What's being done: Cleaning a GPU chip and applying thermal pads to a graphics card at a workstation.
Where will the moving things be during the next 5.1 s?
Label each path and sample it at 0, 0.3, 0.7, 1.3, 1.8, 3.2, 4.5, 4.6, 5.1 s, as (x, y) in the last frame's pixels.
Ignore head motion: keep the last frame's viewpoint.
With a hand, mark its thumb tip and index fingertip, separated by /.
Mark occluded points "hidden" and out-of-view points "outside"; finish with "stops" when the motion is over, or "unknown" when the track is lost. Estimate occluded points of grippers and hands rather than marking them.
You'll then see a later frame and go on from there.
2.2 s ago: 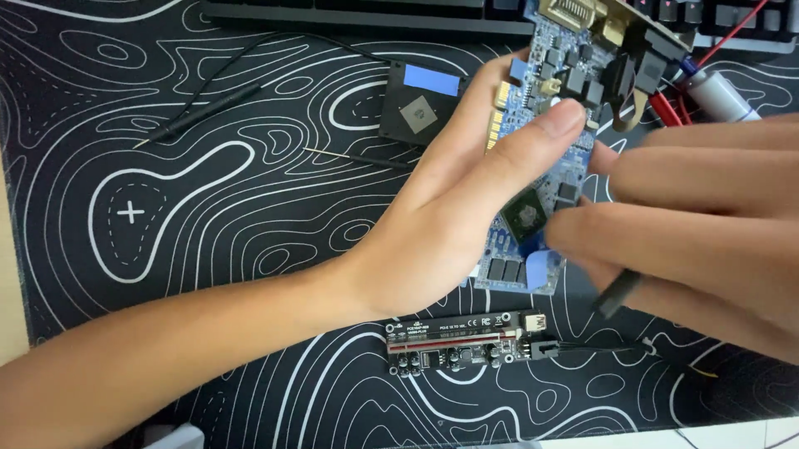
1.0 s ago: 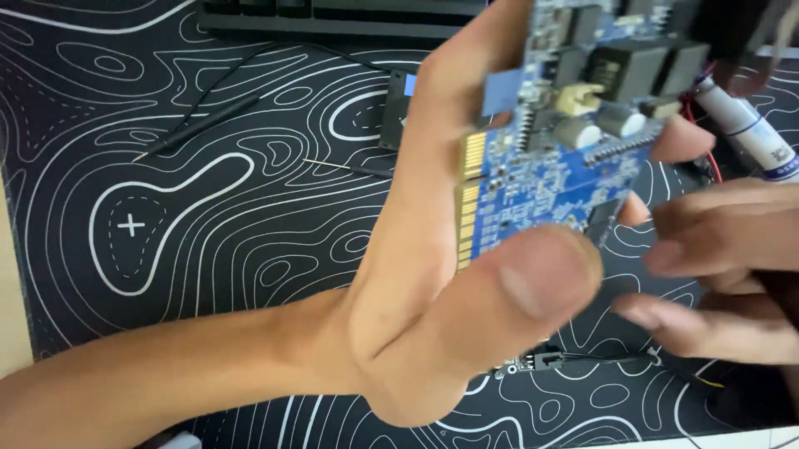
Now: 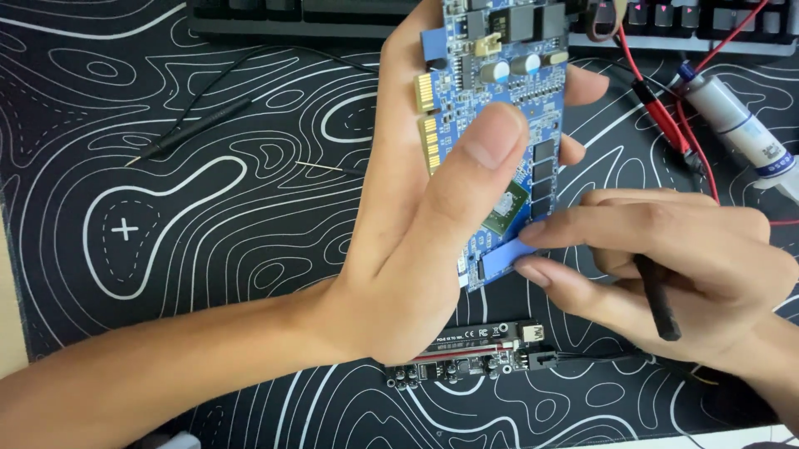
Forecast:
blue graphics card: (499, 112) (497, 107) (490, 98) (491, 88) (490, 84) (511, 96) (542, 87) (561, 71) (571, 63)
blue thermal pad strip: (507, 256) (503, 253) (495, 239) (492, 227) (491, 227) (502, 255) (510, 242) (515, 235) (533, 207)
black precision screwdriver: (653, 289) (647, 289) (631, 252) (627, 236) (631, 236) (661, 291) (642, 207) (667, 193) (653, 185)
left hand: (495, 123)/(499, 11) (493, 120)/(489, 4) (477, 101)/(489, 6) (482, 90)/outside (478, 88)/outside (509, 122)/outside (589, 120)/outside (602, 203)/(591, 89) (559, 224)/(534, 245)
right hand: (527, 273)/(533, 225) (521, 274)/(532, 226) (513, 253)/(520, 221) (508, 239)/(515, 213) (512, 237)/(522, 209) (523, 272)/(527, 235) (539, 239)/(590, 257) (558, 226)/(593, 245) (571, 196)/(591, 224)

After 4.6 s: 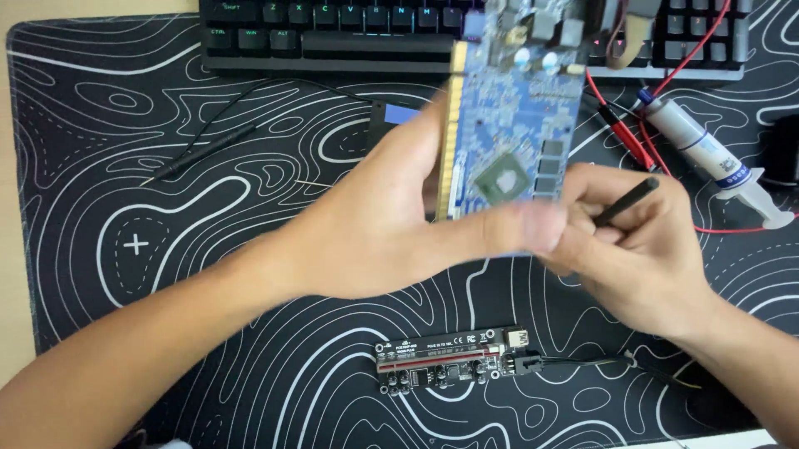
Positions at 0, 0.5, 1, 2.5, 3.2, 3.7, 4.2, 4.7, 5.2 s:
blue graphics card: (518, 102) (530, 95) (525, 92) (511, 134) (516, 131) (517, 132) (517, 255) (519, 239) (460, 242)
blue thermal pad strip: (492, 245) (506, 219) (511, 219) (492, 234) (493, 231) (504, 241) (592, 340) (633, 295) (582, 221)
black precision screwdriver: (622, 205) (611, 198) (623, 184) (595, 181) (601, 178) (608, 183) (623, 230) (640, 164) (702, 323)
left hand: (541, 209)/(541, 118) (522, 231)/(507, 253) (529, 249)/(523, 250) (520, 257)/(505, 278) (520, 250)/(511, 257) (517, 259)/(521, 265) (431, 71)/(496, 130) (455, 144)/(509, 192) (410, 260)/(456, 215)
right hand: (530, 236)/(563, 253) (541, 209)/(561, 234) (556, 183)/(562, 238) (542, 190)/(545, 228) (540, 186)/(557, 227) (548, 191)/(562, 229) (576, 252)/(625, 265) (605, 195)/(597, 237) (672, 286)/(683, 283)

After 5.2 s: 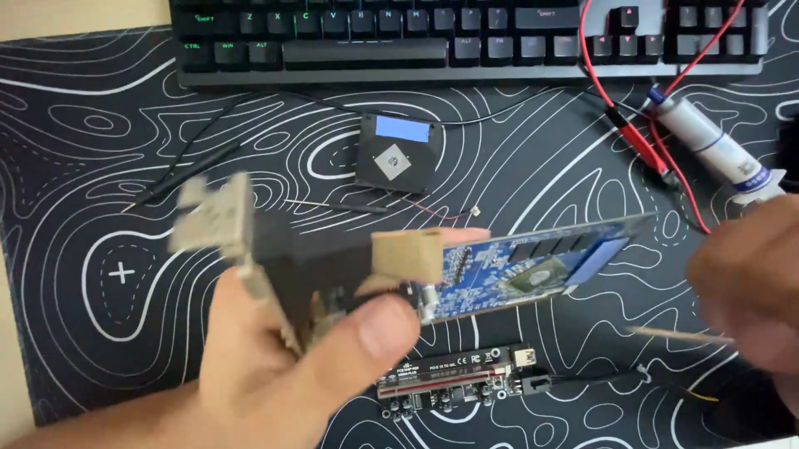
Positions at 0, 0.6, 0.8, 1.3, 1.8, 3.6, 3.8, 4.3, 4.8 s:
blue graphics card: (456, 282) (500, 304) (500, 305) (494, 297) (487, 292) (396, 254) (386, 241) (401, 251) (405, 252)
blue thermal pad strip: (595, 261) (649, 282) (651, 281) (620, 269) (609, 264) (502, 243) (486, 231) (487, 243) (490, 248)
black precision screwdriver: (724, 340) (754, 334) (749, 322) (720, 278) (693, 267) (788, 212) (645, 252) (644, 196) (655, 260)
left hand: (398, 311)/(452, 245) (430, 299)/(474, 236) (435, 281)/(474, 225) (428, 308)/(461, 249) (428, 309)/(468, 250) (333, 210)/(363, 199) (323, 207)/(338, 202) (345, 217)/(372, 209) (350, 217)/(385, 214)
right hand: (690, 299)/(703, 296) (703, 316)/(662, 332) (710, 302)/(660, 320) (665, 279)/(628, 295) (646, 270)/(615, 265) (772, 226)/(746, 184) (661, 260)/(645, 259) (672, 171)/(651, 159) (663, 209)/(685, 234)

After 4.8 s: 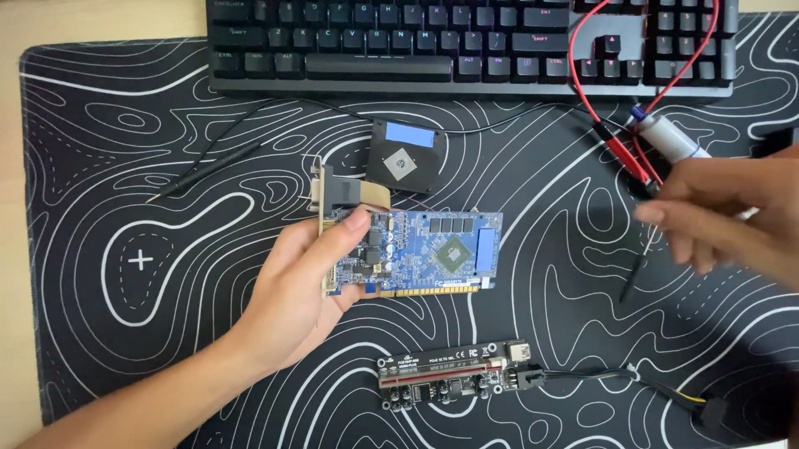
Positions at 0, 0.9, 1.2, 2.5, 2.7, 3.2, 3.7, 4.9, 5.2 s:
blue graphics card: (407, 252) (405, 254) (407, 260) (398, 253) (400, 251) (402, 249) (402, 255) (401, 270) (412, 269)
blue thermal pad strip: (486, 249) (485, 251) (486, 262) (479, 249) (483, 248) (487, 245) (488, 252) (485, 270) (495, 272)
black precision screwdriver: (638, 266) (594, 239) (579, 235) (581, 213) (594, 207) (603, 200) hidden hidden hidden
left hand: (357, 217)/(389, 217) (356, 219)/(390, 215) (360, 224)/(383, 225) (342, 220)/(374, 216) (346, 222)/(382, 215) (350, 223)/(384, 209) (349, 223)/(386, 212) (348, 246)/(380, 237) (360, 239)/(390, 230)
right hand: (643, 219)/(664, 242) (662, 224)/(625, 218) (640, 226)/(635, 228) (575, 218)/(583, 226) (576, 223)/(580, 211) (574, 208)/(570, 194) (694, 53)/(671, 49) (618, 105)/(640, 122) (628, 100)/(648, 116)

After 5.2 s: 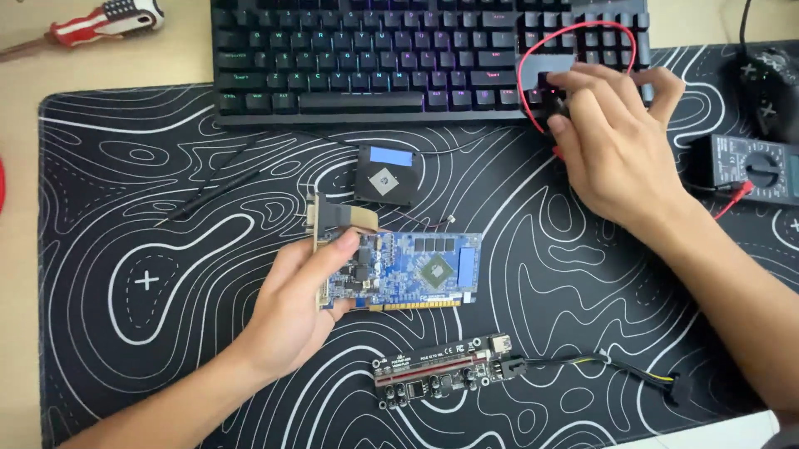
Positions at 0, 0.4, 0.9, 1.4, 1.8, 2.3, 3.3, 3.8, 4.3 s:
blue graphics card: (395, 268) (393, 243) (400, 277) (413, 293) (413, 293) (414, 290) (417, 289) (417, 288) (417, 281)
blue thermal pad strip: (467, 266) (466, 219) (478, 256) (484, 264) (481, 262) (483, 258) stops
black precision screwdriver: hidden (580, 168) (549, 245) (552, 281) (552, 281) (557, 282) (558, 283) (557, 280) (546, 266)
left hand: (347, 242)/(374, 236) (341, 230)/(380, 214) (355, 249)/(391, 244) (374, 276)/(405, 265) (371, 276)/(400, 260) (373, 271)/(400, 262) (378, 268)/(409, 261) (377, 271)/(405, 254) (381, 257)/(413, 255)
right hand: (559, 117)/(578, 129) (550, 177)/(537, 178) (540, 265)/(520, 243) (538, 300)/(513, 276) (536, 300)/(512, 276) (542, 299)/(519, 273) (542, 303)/(521, 277) (541, 298)/(521, 272) (525, 287)/(511, 258)

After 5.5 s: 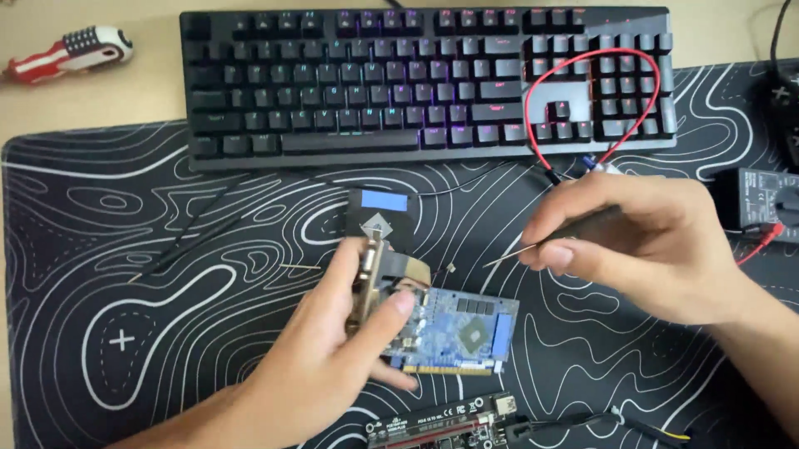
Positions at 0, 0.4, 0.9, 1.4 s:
blue graphics card: (431, 327) (411, 314) (406, 326) (406, 326)
blue thermal pad strip: (502, 333) (480, 337) (474, 353) (474, 353)
black precision screwdriver: (559, 232) (524, 259) (492, 302) (473, 241)
left hand: (412, 297)/(417, 274) (387, 283)/(335, 264) (420, 309)/(414, 317) (317, 243)/(307, 201)
right hand: (546, 255)/(536, 234) (525, 279)/(509, 257) (501, 324)/(482, 297) (463, 330)/(448, 258)

